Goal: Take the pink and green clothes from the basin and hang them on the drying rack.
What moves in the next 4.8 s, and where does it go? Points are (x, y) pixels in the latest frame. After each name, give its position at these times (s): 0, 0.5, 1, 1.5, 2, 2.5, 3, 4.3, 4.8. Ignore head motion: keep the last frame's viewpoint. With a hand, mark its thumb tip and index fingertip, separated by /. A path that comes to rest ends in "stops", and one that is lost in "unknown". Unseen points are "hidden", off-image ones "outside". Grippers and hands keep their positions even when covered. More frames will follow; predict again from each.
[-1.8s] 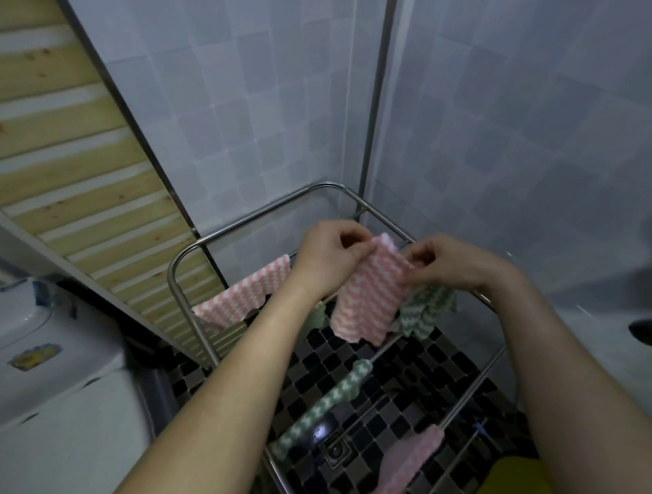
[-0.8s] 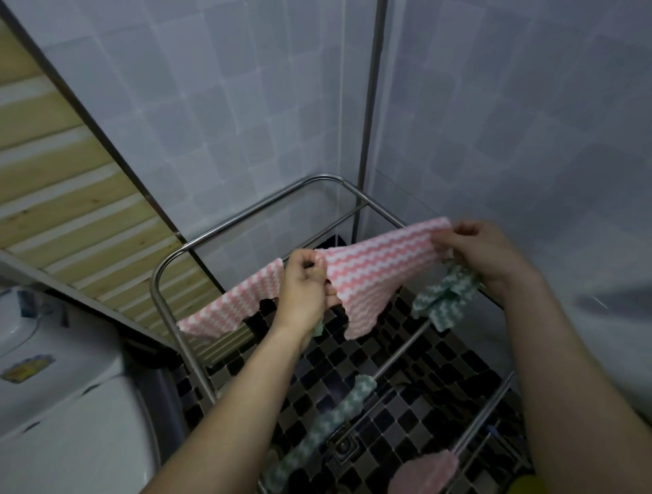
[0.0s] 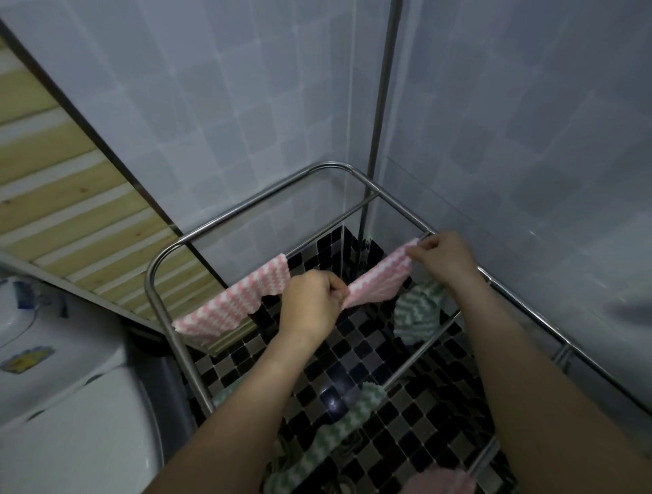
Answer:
green and white striped cloth: (419, 311) (427, 305) (425, 283) (397, 314) (350, 263) (342, 231) (338, 225) (342, 226) (340, 231)
left hand: (341, 284)/(348, 287) (356, 287)/(355, 284) (348, 282)/(355, 289) (396, 287)/(400, 281) (318, 210)/(328, 208) (306, 235)/(307, 225) (294, 211)/(291, 205) (308, 239)/(310, 234) (354, 289)/(351, 293)
right hand: (408, 248)/(413, 256) (415, 241)/(419, 248) (423, 234)/(425, 246) (397, 253)/(395, 242) (378, 246)/(375, 246) (389, 194)/(385, 191) (369, 182)/(366, 180) (369, 211)/(367, 210) (399, 291)/(399, 287)

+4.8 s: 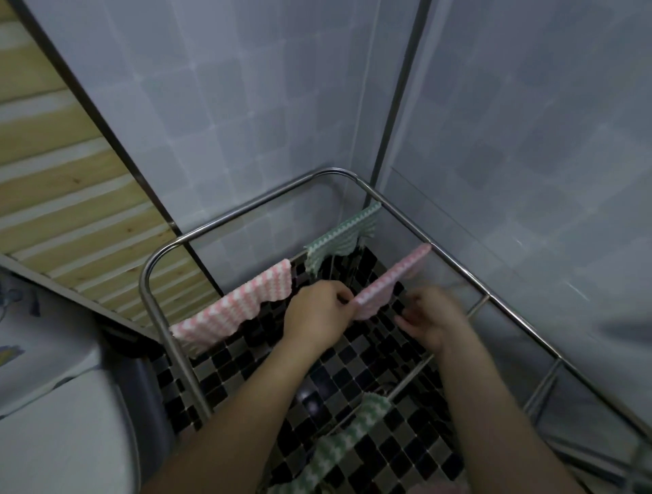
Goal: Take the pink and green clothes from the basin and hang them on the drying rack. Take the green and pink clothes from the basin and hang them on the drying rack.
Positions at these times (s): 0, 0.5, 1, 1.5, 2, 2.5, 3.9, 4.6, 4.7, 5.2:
left hand: (359, 298)/(356, 302) (352, 298)/(354, 300) (353, 301)/(351, 300) (308, 344)/(316, 339) outside unknown
right hand: (401, 301)/(401, 297) (363, 312)/(357, 308) (387, 289)/(380, 283) (385, 295)/(384, 286) (150, 435)/(153, 457) unknown

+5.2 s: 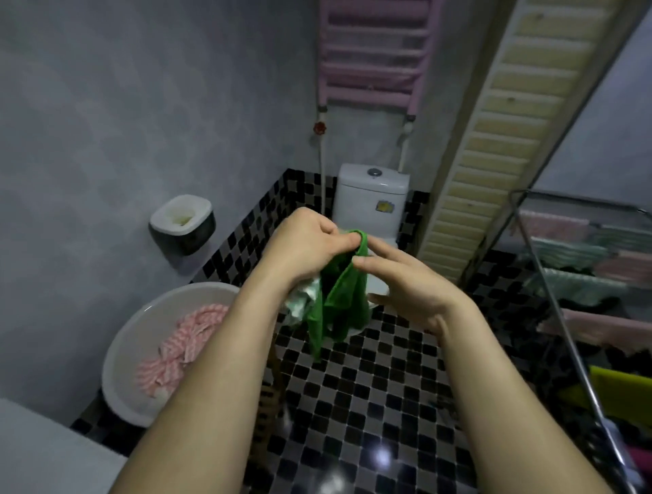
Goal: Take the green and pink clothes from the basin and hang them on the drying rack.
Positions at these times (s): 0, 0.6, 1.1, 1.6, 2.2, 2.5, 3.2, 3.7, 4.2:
solid green cloth: (340, 295) (590, 457) outside outside hidden hidden hidden hidden hidden
green and white striped cloth: (302, 300) (483, 445) (501, 444) outside hidden hidden hidden hidden hidden
left hand: (356, 233)/(322, 257) (514, 337)/(461, 346) (508, 337)/(500, 360) outside unknown
right hand: (342, 261)/(338, 239) (595, 350)/(587, 355) (644, 454)/(623, 407) outside unknown

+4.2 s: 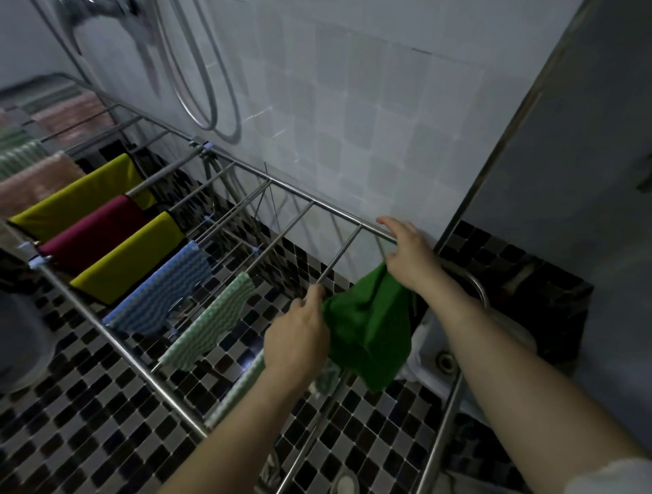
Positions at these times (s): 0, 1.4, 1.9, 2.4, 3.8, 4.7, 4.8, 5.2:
solid green cloth: (371, 324) (383, 313) (385, 310) (378, 328) (369, 349) stops
green and white striped cloth: (326, 379) (307, 429) (303, 429) (300, 430) (237, 466) (165, 424) (166, 386) (128, 298)
left hand: (327, 314)/(320, 293) (353, 376)/(345, 365) (347, 356)/(361, 340) (347, 375)/(341, 364) (242, 450)/(244, 397) (120, 360)/(180, 382) (129, 355)/(175, 367) (92, 281)/(131, 296)
right hand: (394, 254)/(377, 221) (407, 263)/(408, 275) (421, 255)/(415, 268) (389, 284)/(397, 284) (267, 393)/(262, 400) (241, 324)/(231, 336) (237, 289)/(221, 302) (178, 197)/(171, 221)

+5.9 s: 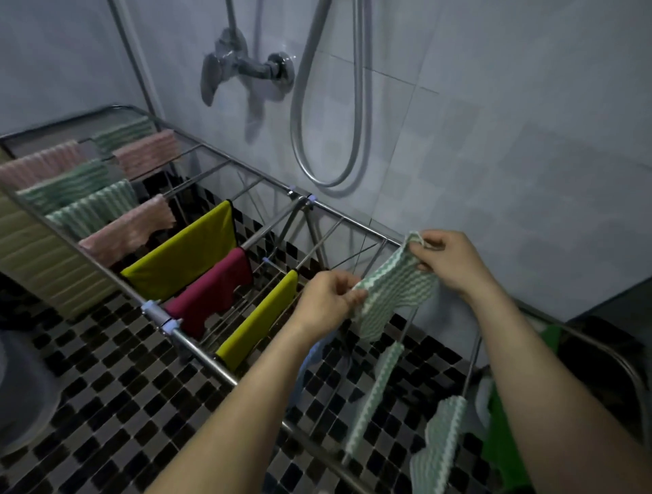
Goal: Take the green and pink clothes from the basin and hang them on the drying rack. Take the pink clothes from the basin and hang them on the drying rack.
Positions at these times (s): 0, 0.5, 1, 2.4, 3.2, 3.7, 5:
green and white striped cloth: (393, 287) (356, 260) (366, 267) (357, 281) hidden hidden hidden
left hand: (365, 290)/(364, 297) (331, 261)/(336, 275) (355, 287)/(352, 286) (325, 274)/(329, 277) outside unknown
right hand: (408, 245)/(405, 247) (371, 230)/(373, 227) (377, 247)/(378, 254) (337, 243)/(333, 245) outside unknown

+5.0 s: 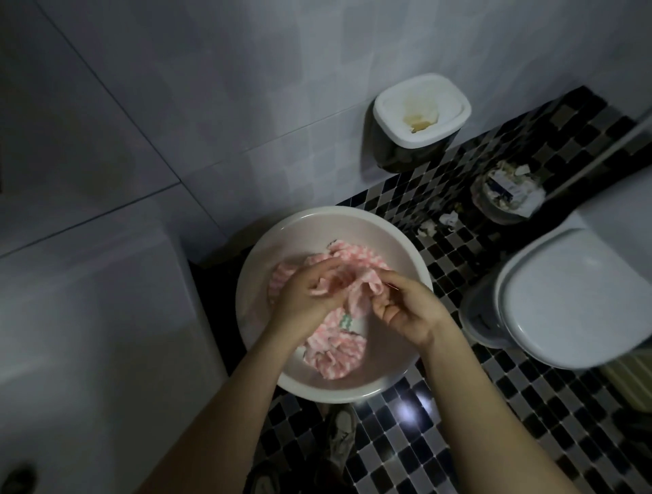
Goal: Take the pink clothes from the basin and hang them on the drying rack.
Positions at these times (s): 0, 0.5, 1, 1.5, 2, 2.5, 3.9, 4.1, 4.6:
pink and white striped cloth: (351, 288) (339, 286) (277, 326) (297, 383) outside hidden hidden hidden hidden
pink and white striped cloth: hidden (306, 325) (249, 372) (233, 444) outside hidden hidden hidden hidden
pink and white striped cloth: (334, 352) (334, 352) (335, 352) (323, 398) outside hidden hidden hidden hidden
left hand: (343, 293)/(347, 266) (343, 219)/(326, 249) (294, 291)/(294, 298) (331, 350)/(332, 339) outside unknown
right hand: (370, 277)/(362, 274) (374, 263)/(360, 265) (330, 336)/(333, 340) (325, 369)/(320, 368) outside unknown

